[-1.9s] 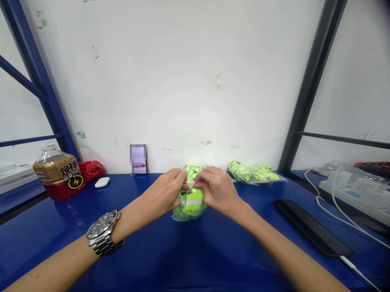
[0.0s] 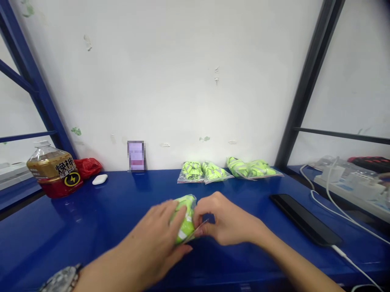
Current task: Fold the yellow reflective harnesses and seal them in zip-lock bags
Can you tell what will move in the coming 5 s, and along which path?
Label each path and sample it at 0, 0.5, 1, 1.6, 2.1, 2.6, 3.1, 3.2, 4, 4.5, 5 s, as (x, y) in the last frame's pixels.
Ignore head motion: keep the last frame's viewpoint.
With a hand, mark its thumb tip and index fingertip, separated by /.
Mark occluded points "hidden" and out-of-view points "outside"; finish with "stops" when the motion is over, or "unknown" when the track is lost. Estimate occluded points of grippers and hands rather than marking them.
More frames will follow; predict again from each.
zip-lock bag packed with a yellow harness: (185, 219) (167, 177) (166, 171) (161, 171) stops
yellow reflective harness with black buckle: (191, 170) (191, 170) (191, 170) (187, 176) (186, 177) (185, 177) (182, 177) (180, 180) (178, 183) (188, 180) (184, 180)
clear zip-lock bag: (191, 173) (191, 173) (191, 173) (189, 178) (189, 182) (188, 180) (187, 180) (186, 182) (182, 186) (193, 183) (191, 182)
left hand: (183, 238)/(189, 212) (161, 184)/(169, 175) (168, 180)/(167, 164) (185, 187)/(185, 195) (185, 191)/(185, 202) (187, 196)/(189, 203) (184, 200)/(180, 206) (180, 197)/(176, 203) (175, 179)/(176, 179) (178, 183)/(177, 185) (183, 188)/(185, 184)
right hand: (199, 230)/(200, 233) (202, 198)/(199, 195) (197, 182)/(194, 182) (187, 192)/(188, 197) (188, 197)/(189, 201) (191, 198)/(192, 198) (191, 195)/(192, 195) (198, 185)/(201, 186) (201, 171)/(201, 182) (213, 169)/(217, 178) (212, 169)/(215, 178)

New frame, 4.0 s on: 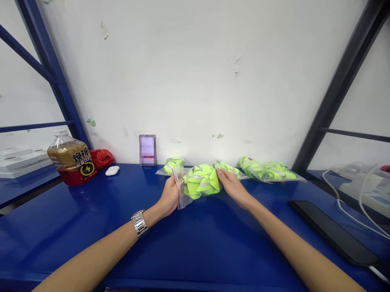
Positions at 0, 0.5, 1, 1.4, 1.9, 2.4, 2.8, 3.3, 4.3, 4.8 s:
yellow reflective harness with black buckle: (202, 181) (211, 179) (207, 179) (202, 182) (184, 184) (156, 213) (169, 201) (175, 206) (204, 165) (219, 167)
clear zip-lock bag: (197, 183) (208, 181) (206, 180) (200, 183) (206, 176) (224, 165) (199, 177) (196, 174) hidden hidden
left hand: (190, 176)/(189, 175) (194, 180)/(191, 182) (199, 186)/(200, 181) (198, 184)/(198, 179) (168, 187)/(170, 186) (137, 202)/(142, 200) (150, 190)/(155, 190) (159, 208)/(169, 190) (200, 168)/(204, 161) (171, 162)/(162, 170)
right hand: (217, 169)/(216, 180) (229, 168)/(234, 177) (230, 168)/(232, 178) (222, 170)/(225, 180) (226, 160)/(224, 168) (244, 149)/(243, 155) (206, 147)/(208, 144) (194, 188)/(192, 181) (240, 109)/(243, 116) (309, 112)/(309, 112)

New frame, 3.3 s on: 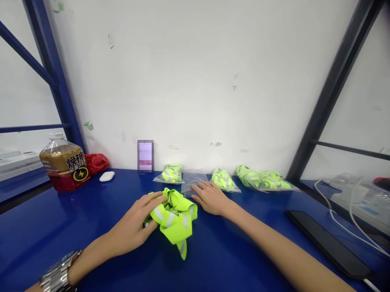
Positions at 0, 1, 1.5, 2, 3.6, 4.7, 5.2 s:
yellow reflective harness with black buckle: (174, 216) (206, 175) (220, 176) (196, 166) (191, 187) (192, 184) (199, 194)
clear zip-lock bag: (195, 182) hidden hidden (210, 185) stops
left hand: (157, 217)/(168, 198) (202, 177)/(205, 169) (173, 170)/(163, 178) (120, 147)/(105, 148) (120, 138)/(103, 142) (121, 140)/(112, 157) (125, 160)/(113, 173)
right hand: (192, 197)/(191, 189) (241, 122)/(244, 128) (302, 126)/(302, 127) unknown

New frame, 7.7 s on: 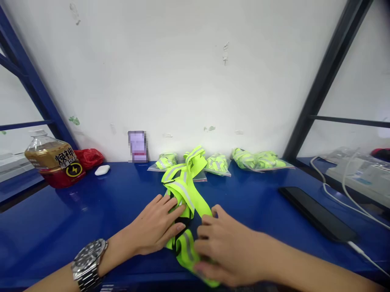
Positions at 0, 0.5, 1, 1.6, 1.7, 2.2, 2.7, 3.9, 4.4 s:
yellow reflective harness with black buckle: (186, 199) (195, 189) (196, 184) (197, 176) (198, 176) (197, 178) (197, 173) (203, 174) (202, 177)
left hand: (179, 223)/(186, 210) (195, 222)/(191, 206) (186, 209)/(187, 199) (199, 180)/(197, 170) (200, 193)/(200, 176) (193, 192)/(195, 182) (183, 185)/(187, 179) (196, 190)/(199, 175) (196, 189)/(203, 172)
right hand: (197, 271)/(202, 251) (227, 181)/(219, 181) unknown

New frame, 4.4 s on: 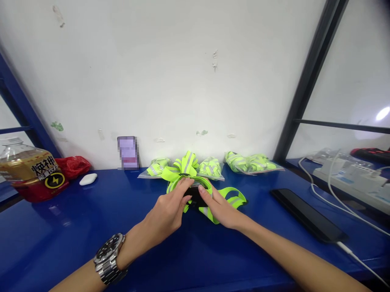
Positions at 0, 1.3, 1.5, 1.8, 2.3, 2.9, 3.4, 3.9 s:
left hand: (187, 198)/(194, 180) (179, 194)/(180, 171) (179, 194)/(180, 174) (178, 191)/(182, 179) unknown
right hand: (201, 185)/(193, 176) (190, 211)/(188, 199) (203, 189)/(203, 190) (193, 189)/(190, 195) (202, 173)/(196, 167) (212, 165)/(210, 162) (208, 170)/(207, 168) (200, 182)/(208, 176)

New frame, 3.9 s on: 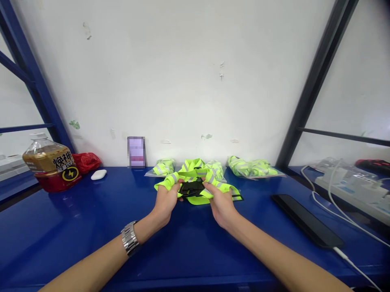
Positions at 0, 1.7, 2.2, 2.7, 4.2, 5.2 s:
yellow reflective harness with black buckle: (194, 183) (193, 191) (190, 189) (187, 185) (192, 192) (192, 193)
left hand: (182, 183)/(183, 179) (202, 217)/(212, 206) (192, 218)/(190, 220) unknown
right hand: (204, 182)/(211, 177) (184, 213)/(180, 212) (185, 226)/(187, 218) (192, 232)/(173, 207) (195, 240)/(195, 210) (196, 227)/(191, 207)

